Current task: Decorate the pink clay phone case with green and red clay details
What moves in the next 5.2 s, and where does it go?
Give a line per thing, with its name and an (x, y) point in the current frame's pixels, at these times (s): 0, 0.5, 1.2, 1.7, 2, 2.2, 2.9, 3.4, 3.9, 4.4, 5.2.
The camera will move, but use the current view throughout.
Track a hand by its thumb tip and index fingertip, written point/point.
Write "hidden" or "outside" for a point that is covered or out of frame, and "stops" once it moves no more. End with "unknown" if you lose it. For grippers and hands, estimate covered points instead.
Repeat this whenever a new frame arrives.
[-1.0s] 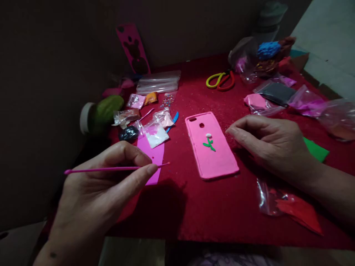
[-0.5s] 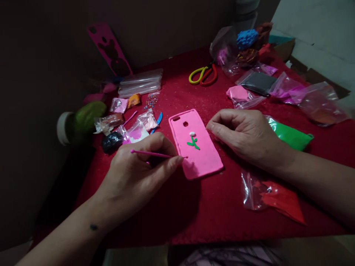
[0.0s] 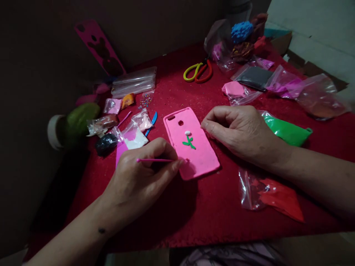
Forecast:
thin pink sculpting tool: (161, 160) (163, 161) (160, 162) (145, 167) (132, 172) (119, 177) (92, 187) (103, 183) (119, 178) (159, 169) (161, 169)
tiny red clay dot: hidden hidden hidden hidden hidden (125, 179) (125, 179) (143, 174) (167, 168) (185, 163) (186, 163)
left hand: (176, 160)/(174, 168) (177, 159)/(176, 166) (175, 160)/(173, 169) (167, 164)/(166, 172) unknown
right hand: (204, 124)/(202, 133) (204, 125)/(203, 134) (204, 127)/(202, 134) (204, 127)/(203, 135) (203, 128)/(203, 137) (204, 130)/(205, 140) (203, 130)/(202, 139) (202, 129)/(202, 139) (203, 127)/(203, 136) stops

